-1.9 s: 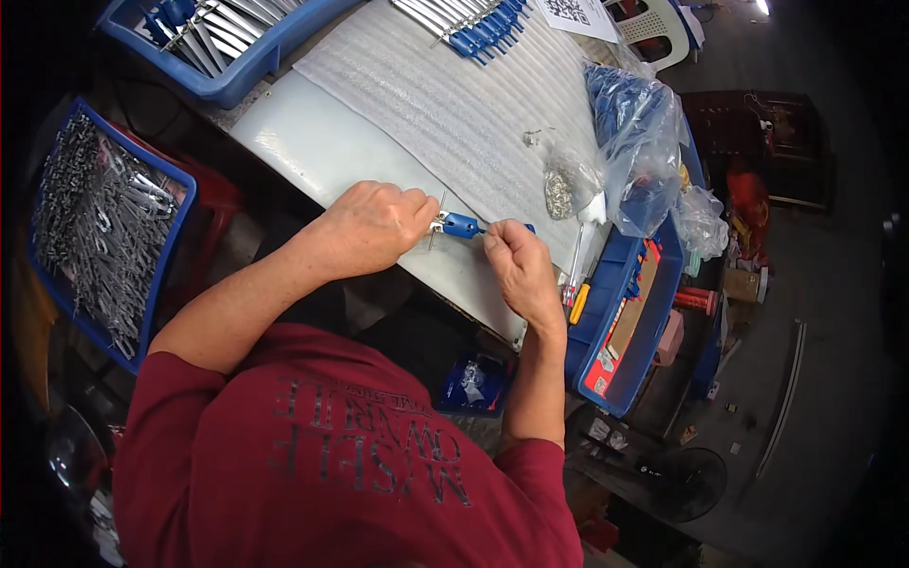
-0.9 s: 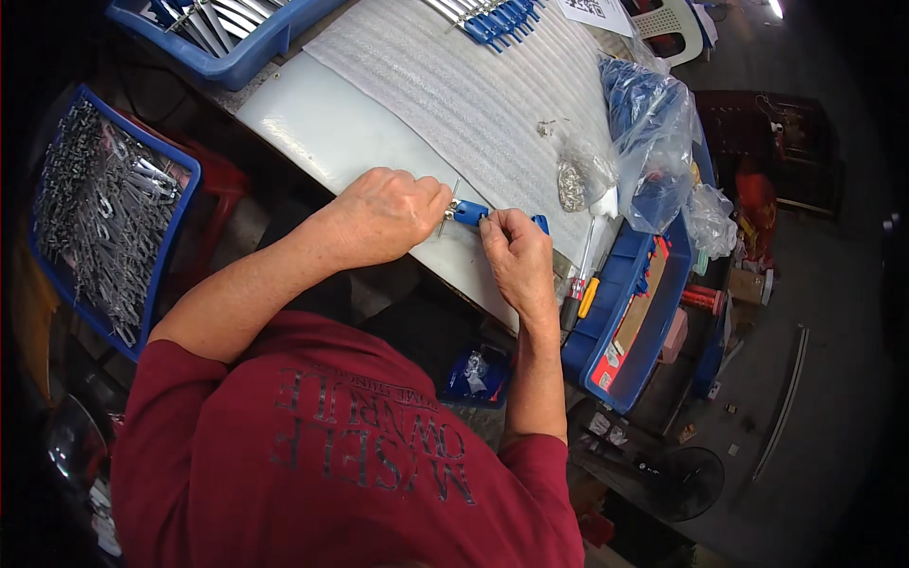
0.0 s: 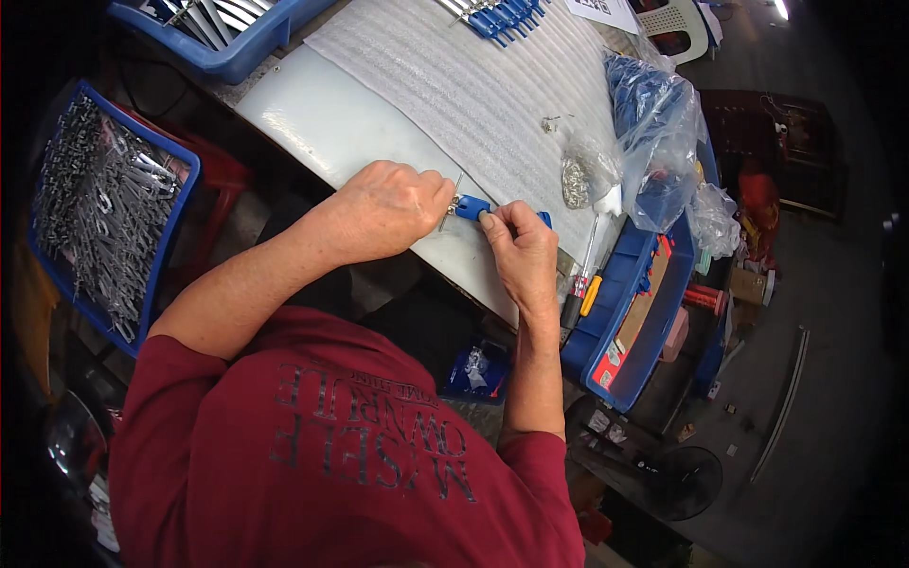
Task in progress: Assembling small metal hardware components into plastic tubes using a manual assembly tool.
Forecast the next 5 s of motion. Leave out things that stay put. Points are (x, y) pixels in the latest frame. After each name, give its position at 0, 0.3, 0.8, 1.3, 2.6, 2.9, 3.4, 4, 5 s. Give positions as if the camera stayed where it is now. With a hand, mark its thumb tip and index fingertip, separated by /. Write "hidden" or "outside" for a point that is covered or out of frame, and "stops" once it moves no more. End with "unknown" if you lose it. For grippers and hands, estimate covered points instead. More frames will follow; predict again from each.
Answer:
metal drawing compass with blue cap: (450, 204) (451, 206) (453, 228) (457, 248) (451, 266) (450, 269) (452, 267) (450, 250) (447, 19)
left hand: (425, 207)/(427, 197) (431, 211)/(429, 198) (432, 237)/(431, 219) (431, 257)/(438, 236) (430, 271)/(440, 248) (429, 279)/(444, 255) (433, 270)/(432, 256) (431, 254)/(435, 237) (434, 22)/(444, 17)
right hand: (486, 216)/(497, 224) (499, 215)/(510, 212) (491, 232)/(486, 231) (496, 247)/(488, 248) (495, 264)/(481, 268) (486, 271)/(480, 276) (485, 266)/(482, 271) (486, 253)/(479, 262) (489, 253)/(488, 244)

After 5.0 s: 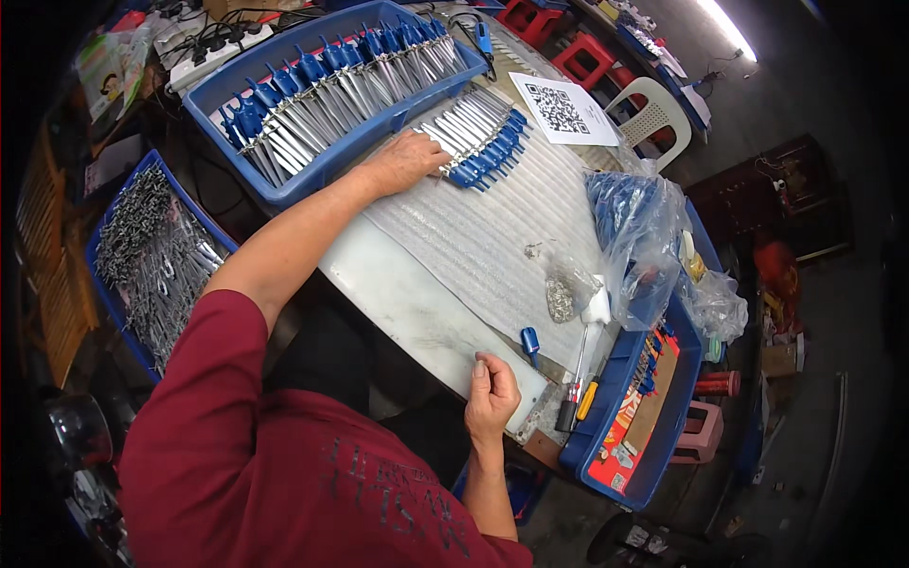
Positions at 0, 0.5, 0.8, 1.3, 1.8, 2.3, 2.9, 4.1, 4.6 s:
left hand: (434, 170)/(441, 165) (434, 167)/(439, 164) (438, 168)/(442, 164) (437, 162)/(441, 160) (381, 260)/(377, 254) (155, 237)/(152, 228) (154, 256)/(154, 255) (128, 248)/(128, 248) (198, 271)/(208, 274)
right hand: (481, 364)/(481, 357) (480, 364)/(480, 358) (480, 365)/(481, 358) (480, 362)/(481, 355) (486, 362)/(488, 353) (500, 359)/(499, 349) (504, 355)/(503, 348) (502, 356)/(502, 348) (457, 362)/(459, 350)

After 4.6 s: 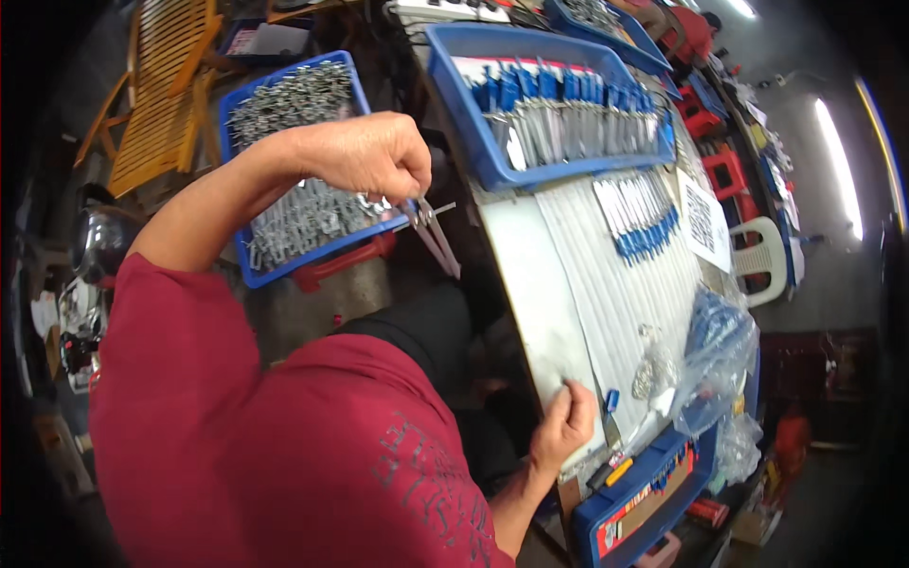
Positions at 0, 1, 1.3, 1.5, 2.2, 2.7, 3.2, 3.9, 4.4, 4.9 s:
bare metal drawing compass: (430, 231) (557, 354) (551, 359) (547, 362) (548, 360) (551, 365) (549, 368) (542, 374) stops
left hand: (407, 193)/(408, 201) (549, 357)/(566, 353) (553, 362)/(552, 364) (556, 362)/(560, 359) (557, 358)/(564, 351) (566, 360)/(570, 355) (562, 362)/(567, 357) (558, 372)/(561, 369) (551, 368)/(552, 366) (546, 366)/(551, 365)
right hand: (563, 391)/(568, 382) (553, 388)/(520, 391) (544, 378)/(524, 360) (562, 377)/(557, 363) (534, 374)/(541, 364) (537, 374)/(540, 373) (535, 378)/(536, 375) (558, 376)/(557, 369) stops

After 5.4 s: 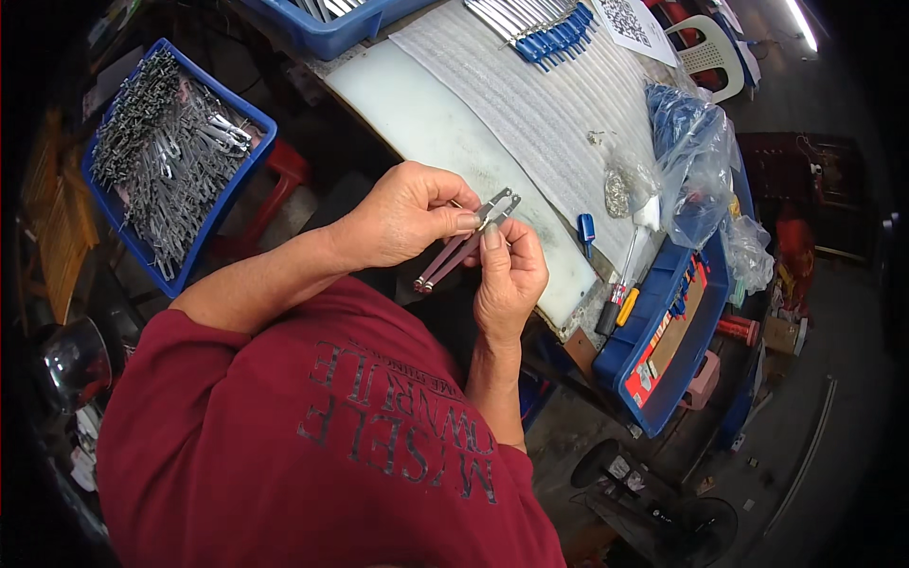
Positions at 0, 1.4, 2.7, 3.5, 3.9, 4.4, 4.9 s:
bare metal drawing compass: (469, 239) (468, 247) (467, 251) (466, 253) (465, 257) (465, 254) (472, 242)
left hand: (475, 219)/(476, 219) (474, 229)/(474, 233) (475, 233)/(472, 237) (472, 235)/(473, 236) (472, 242)/(472, 243) (472, 238)/(468, 244) (484, 218)/(484, 222)
right hand: (492, 229)/(488, 225) (492, 237)/(485, 236) (494, 235)/(484, 236) (494, 239)/(483, 242) (485, 245)/(479, 248) (486, 239)/(478, 243) (499, 221)/(487, 227)

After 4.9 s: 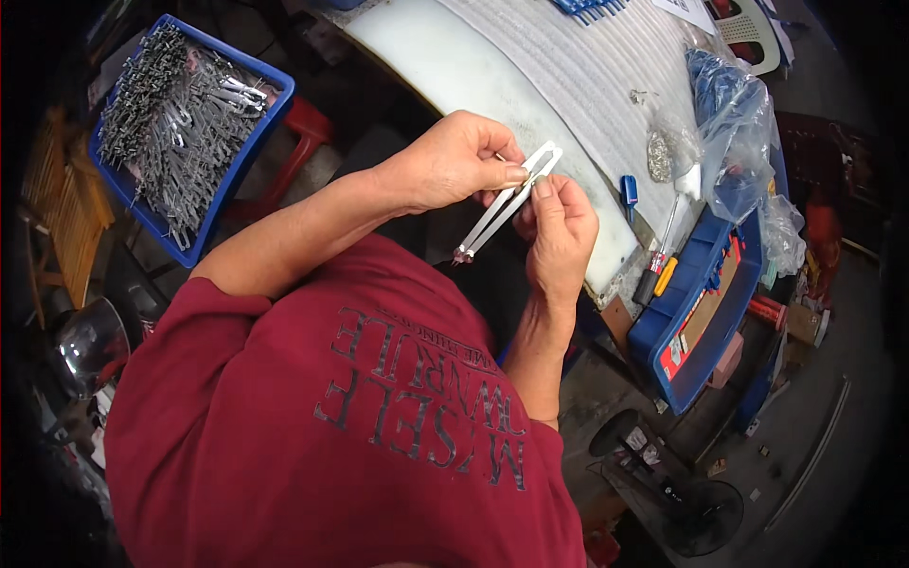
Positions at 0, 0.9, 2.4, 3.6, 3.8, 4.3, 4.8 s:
bare metal drawing compass: (510, 200) (510, 200) (508, 229) (527, 190) (527, 184) (531, 188) (540, 199)
left hand: (524, 175)/(524, 179) (524, 176)/(526, 177) (508, 233)/(513, 233) (512, 204)/(521, 177) (514, 197)/(520, 174) (514, 201)/(524, 176) (522, 207)/(531, 184)
right hand: (540, 179)/(527, 184) (543, 176)/(528, 183) (574, 186)/(564, 199) (579, 184)/(567, 193) (569, 193)/(558, 201) (540, 197)/(537, 199) (547, 209)/(546, 202)

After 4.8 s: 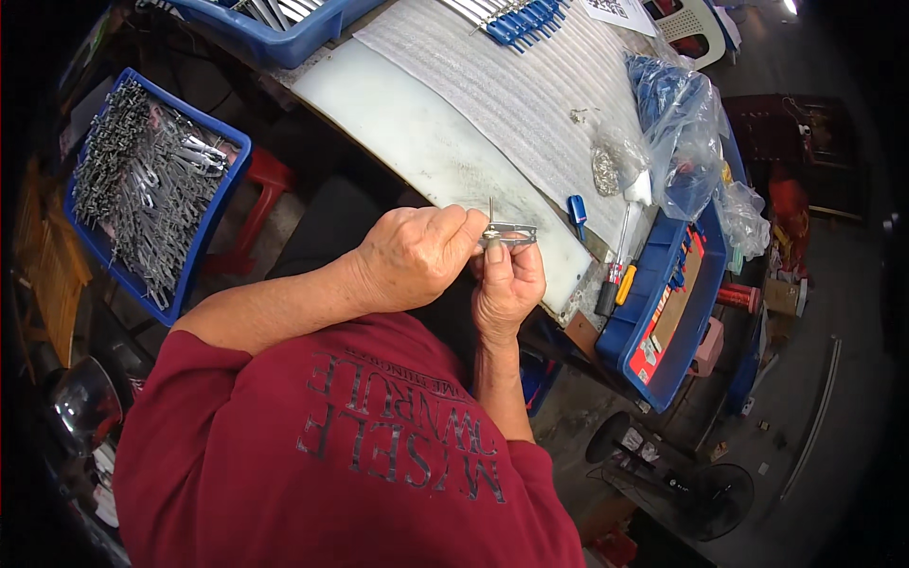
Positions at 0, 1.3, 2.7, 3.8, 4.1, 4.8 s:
bare metal drawing compass: (487, 234) (465, 268) (462, 254) (464, 249) (462, 248) (501, 185)
left hand: (471, 244)/(477, 221) (454, 277)/(462, 272) (447, 265)/(452, 246) (448, 258)/(460, 239) (451, 258)/(462, 238) (482, 194)/(493, 178)
right hand: (495, 242)/(495, 235) (498, 273)/(511, 259) (506, 259)/(494, 269) (518, 258)/(499, 263) (501, 257)/(493, 265) (696, 184)/(685, 186)

